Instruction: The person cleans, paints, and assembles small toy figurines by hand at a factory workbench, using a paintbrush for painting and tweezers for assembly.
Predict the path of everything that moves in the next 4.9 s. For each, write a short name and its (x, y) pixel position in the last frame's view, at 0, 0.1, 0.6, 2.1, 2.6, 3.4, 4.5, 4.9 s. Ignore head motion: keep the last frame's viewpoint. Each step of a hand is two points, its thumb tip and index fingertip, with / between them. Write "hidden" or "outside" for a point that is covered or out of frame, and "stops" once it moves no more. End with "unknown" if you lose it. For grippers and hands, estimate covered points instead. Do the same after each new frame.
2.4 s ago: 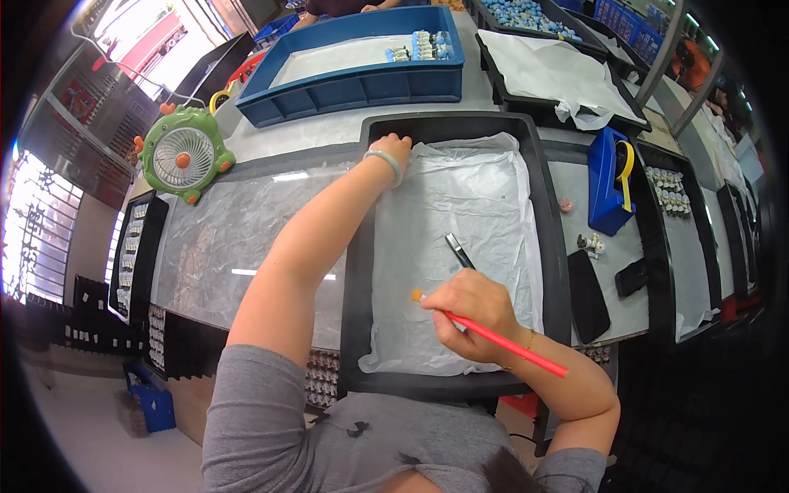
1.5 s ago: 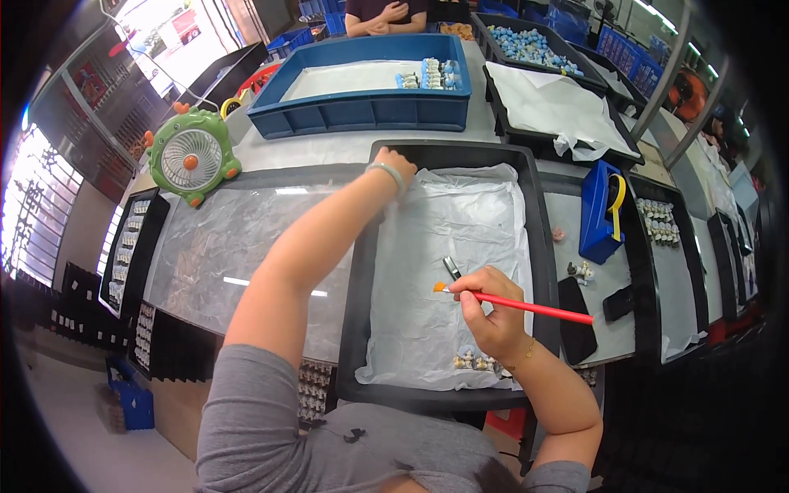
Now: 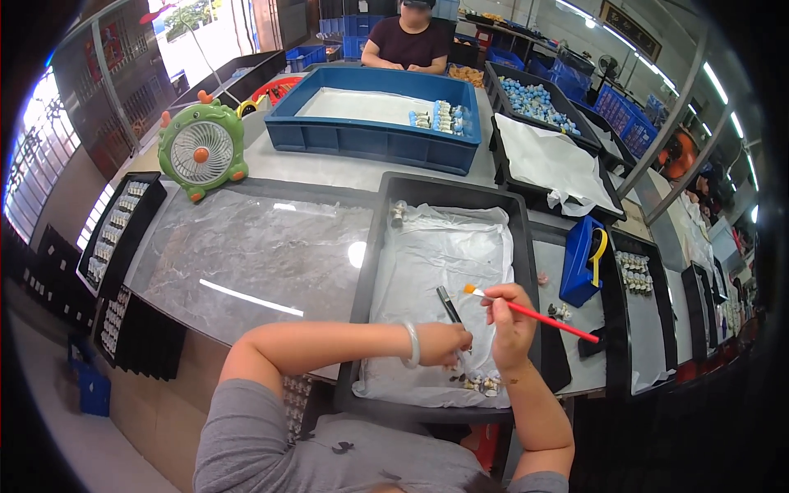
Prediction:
red paintbrush: (531, 313) (548, 303) (537, 297) (403, 325) stops
black craft knife: (449, 307) (449, 307) (449, 307) (454, 313) (497, 279) (472, 303) (477, 325) (476, 324)
blue-haired toy figurine: (455, 369) (460, 336) (449, 279) (443, 267) (432, 265) (438, 264) (451, 260) (450, 258)
left hand: (452, 367)/(463, 352) (452, 335)/(464, 323) (431, 339)/(446, 271) (408, 286)/(442, 295) (405, 281)/(443, 300) (396, 271)/(434, 296) (419, 299)/(440, 305) (414, 296)/(440, 302)
right hand: (499, 301)/(487, 295) (520, 291)/(509, 282) (512, 289)/(502, 282) (448, 317)/(460, 311) (481, 292)/(482, 287) (463, 316)/(462, 299) (437, 328)/(456, 328) (434, 330)/(454, 329)

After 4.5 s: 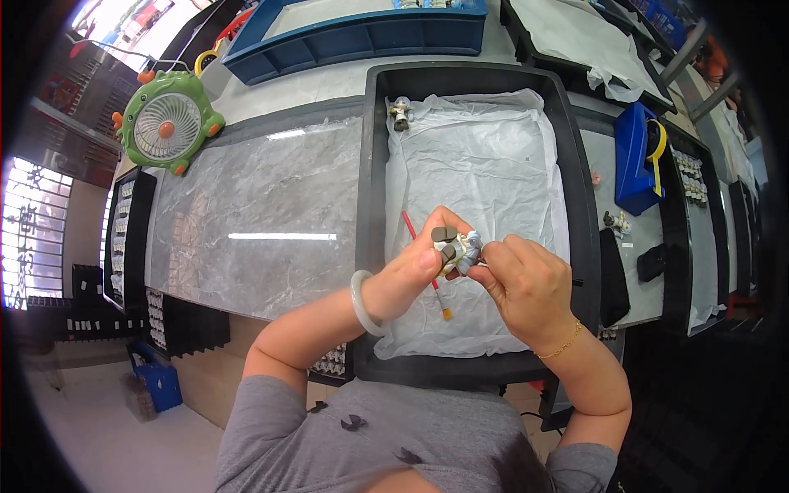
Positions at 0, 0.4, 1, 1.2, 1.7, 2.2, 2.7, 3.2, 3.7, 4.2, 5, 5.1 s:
black craft knife: (524, 271) (523, 269) (522, 271) (523, 271) (525, 273) (522, 262) (514, 273) (509, 275) stops
left hand: (434, 249)/(469, 241) (425, 248)/(470, 237) (431, 255)/(470, 239) (434, 257)/(469, 239) (442, 264)/(470, 239) (439, 254)/(467, 220) (449, 273)/(475, 232) (449, 272)/(473, 230) (448, 262)/(476, 226) (437, 259)/(473, 224) stops
right hand: (469, 273)/(496, 271) (465, 278)/(493, 273) (469, 273)/(494, 266) (471, 271)/(494, 266) (471, 271)/(495, 269) (475, 267)/(495, 257) (468, 271)/(497, 269) (472, 268)/(493, 267) (466, 266)/(487, 263) stops

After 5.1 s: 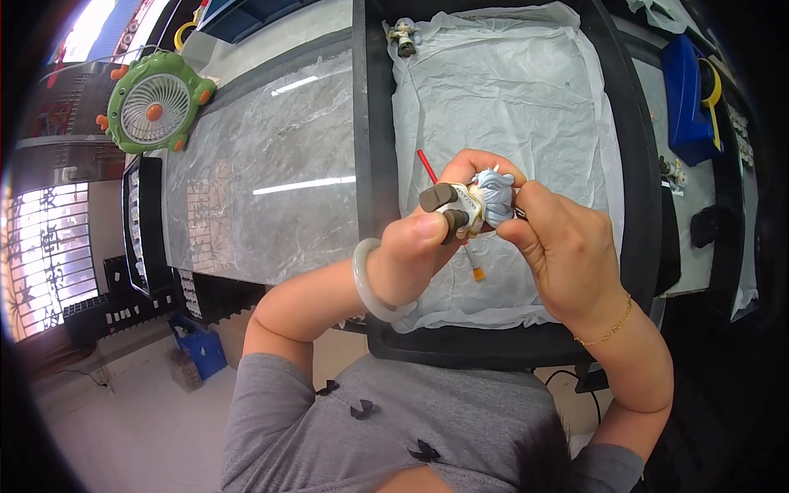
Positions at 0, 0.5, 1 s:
left hand: (446, 226)/(509, 169) (456, 217)/(516, 181) (469, 219)/(510, 177)

